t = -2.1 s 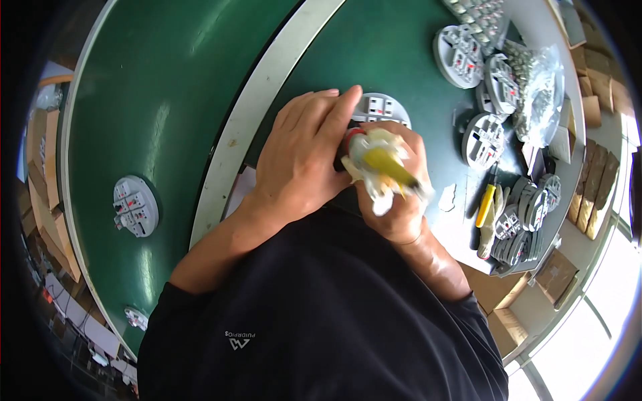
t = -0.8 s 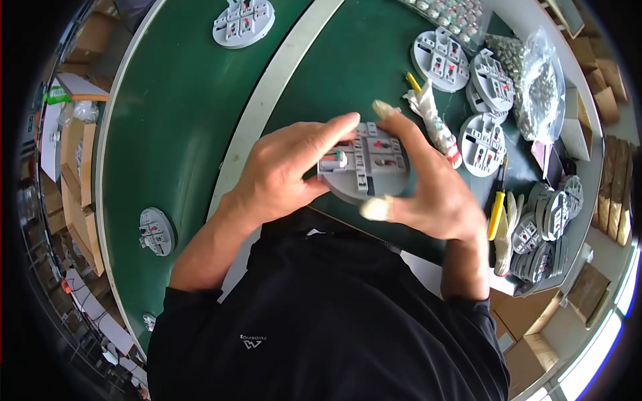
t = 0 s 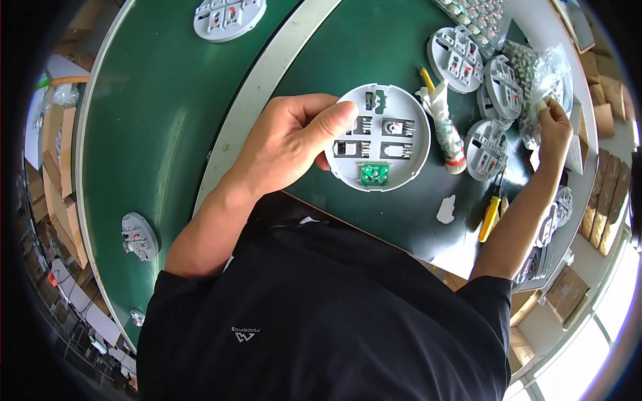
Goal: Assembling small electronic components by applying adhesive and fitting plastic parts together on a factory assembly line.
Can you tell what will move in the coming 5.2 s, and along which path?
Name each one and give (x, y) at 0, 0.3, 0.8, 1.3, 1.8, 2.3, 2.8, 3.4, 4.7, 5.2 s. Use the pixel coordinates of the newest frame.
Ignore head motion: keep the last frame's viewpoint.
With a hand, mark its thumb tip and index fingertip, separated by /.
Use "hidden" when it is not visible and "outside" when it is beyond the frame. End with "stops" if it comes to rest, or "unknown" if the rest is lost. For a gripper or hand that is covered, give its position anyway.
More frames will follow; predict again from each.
round grey plastic housing: (377, 137) (377, 137) (379, 135) (379, 123) (235, 24) stops
round grey plastic housing: (230, 14) (230, 14) (230, 14) (230, 14) (227, 43) (371, 116) (379, 115) (367, 111) stops
small metal spring: hidden hidden hidden hidden hidden hidden (404, 197) hidden (389, 133) (398, 128)
left hand: (354, 107)/(358, 129) (353, 106)/(358, 128) (356, 100)/(352, 134) (353, 90)/(358, 112) (223, 16)/(223, 12) (344, 115)/(344, 107) (391, 207)/(399, 187) (350, 149)/(350, 110) (350, 162)/(362, 84) (354, 155)/(360, 86)
right hand: (540, 103)/(543, 96) (566, 141)/(567, 125) (479, 167)/(473, 146) (419, 158)/(416, 151) (421, 147)/(420, 137) (435, 144)/(436, 137) (397, 208)/(404, 191) (412, 145)/(416, 129) (389, 148)/(391, 136) (384, 139)/(377, 122)

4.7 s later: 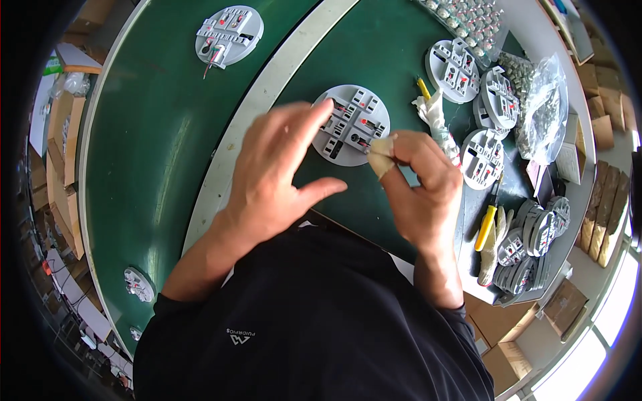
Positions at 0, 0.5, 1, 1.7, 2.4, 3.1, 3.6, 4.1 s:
tape-wrapped glue tube: (436, 120) (436, 120) (436, 120) (436, 120) (436, 120) (436, 120) (467, 146) (483, 144)
round grey plastic housing: (350, 125) (354, 125) (364, 129) (368, 125) (378, 138) (384, 137) (389, 126) (390, 119)
small motor with wires: hidden hidden hidden outside (362, 157) (371, 143) stops
small metal spring: (367, 148) (377, 142) (387, 136) stops
left hand: (332, 179)/(336, 98) (339, 172)/(340, 101) (355, 177)/(350, 105) (363, 174)/(357, 98) (350, 174)/(359, 97) (353, 169)/(367, 98) (356, 161)/(374, 93) (362, 152)/(373, 86)
right hand: (370, 164)/(372, 151) (367, 154)/(358, 137) outside outside (383, 165)/(374, 139) (405, 159)/(404, 125) (408, 160)/(448, 111) (434, 150)/(457, 127)

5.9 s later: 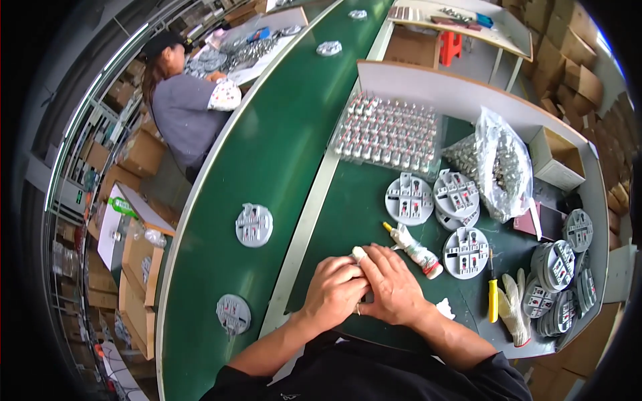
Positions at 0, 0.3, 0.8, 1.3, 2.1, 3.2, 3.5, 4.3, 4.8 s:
round grey plastic housing: (361, 282) (357, 275) (362, 278) (362, 276) (373, 273) (358, 273) (355, 277) (341, 257) (341, 255)
left hand: (367, 287)/(367, 281) (364, 283)/(365, 277) (365, 282)/(367, 275) (366, 283)/(366, 279) (376, 280)/(375, 277) (356, 287)/(363, 271) (347, 294)/(347, 273) (327, 237)/(331, 244) (328, 235)/(331, 243)
right hand: (358, 303)/(359, 249) (354, 302)/(357, 247) (355, 301)/(359, 246) (355, 302)/(359, 247) (370, 296)/(374, 237) (364, 293)/(363, 231) (358, 308)/(366, 234) (493, 137)/(494, 129) (472, 198)/(464, 187)

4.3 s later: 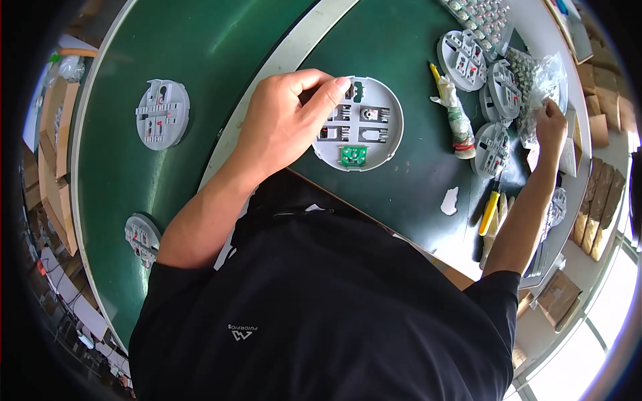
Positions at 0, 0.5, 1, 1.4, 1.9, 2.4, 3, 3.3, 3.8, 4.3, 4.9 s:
round grey plastic housing: (357, 123) (356, 121) (338, 71) (239, 10) stops
round grey plastic housing: (162, 114) (162, 114) (162, 114) (203, 99) (267, 84) (390, 105) (384, 109) (389, 112) (392, 110) (399, 93) (402, 88)
small motor with wires: hidden hidden hidden hidden hidden hidden hidden hidden outside (372, 102) (379, 92)
small metal spring: hidden hidden hidden hidden hidden (404, 116) (421, 83) (427, 70) stops
left hand: (346, 84)/(336, 95) (345, 82)/(336, 93) (314, 41)/(303, 40) (194, 73)/(179, 50) (216, 73)/(215, 69) (365, 122)/(369, 70) (360, 152)/(374, 84) (370, 154)/(375, 88) (368, 153)/(378, 78) (367, 132)/(388, 51) (371, 123)/(390, 43)
right hand: (537, 104)/(540, 98) (521, 148)/(516, 130) (434, 138)/(426, 122) (431, 117)/(430, 103) (407, 126)/(414, 113) (397, 127)/(407, 118) (394, 125)/(400, 112) outside outside (387, 113)/(376, 81) (453, 114)/(469, 83)

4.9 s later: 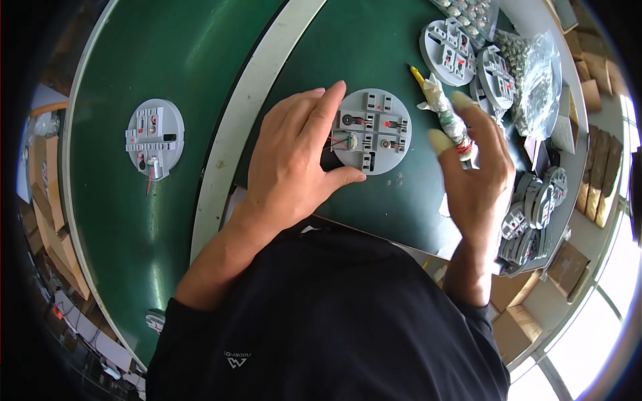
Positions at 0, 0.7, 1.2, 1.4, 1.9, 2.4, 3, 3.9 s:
tape-wrapped glue tube: (446, 117) (392, 159) (452, 114) stops
round grey plastic housing: (371, 131) (377, 105) (387, 107) (396, 102) (399, 96) (399, 96) (403, 92) (400, 90)
left hand: (349, 171)/(343, 83) (351, 151)/(351, 73) (371, 140)/(375, 80) (384, 128)/(390, 104) (389, 113)/(392, 104) (383, 102)/(387, 95) stops
right hand: (435, 141)/(448, 102) (353, 146)/(370, 110) (444, 150)/(470, 115) (402, 143)/(439, 84) (356, 136)/(401, 62) (352, 122)/(393, 57) (352, 111)/(397, 46) (357, 116)/(398, 52)

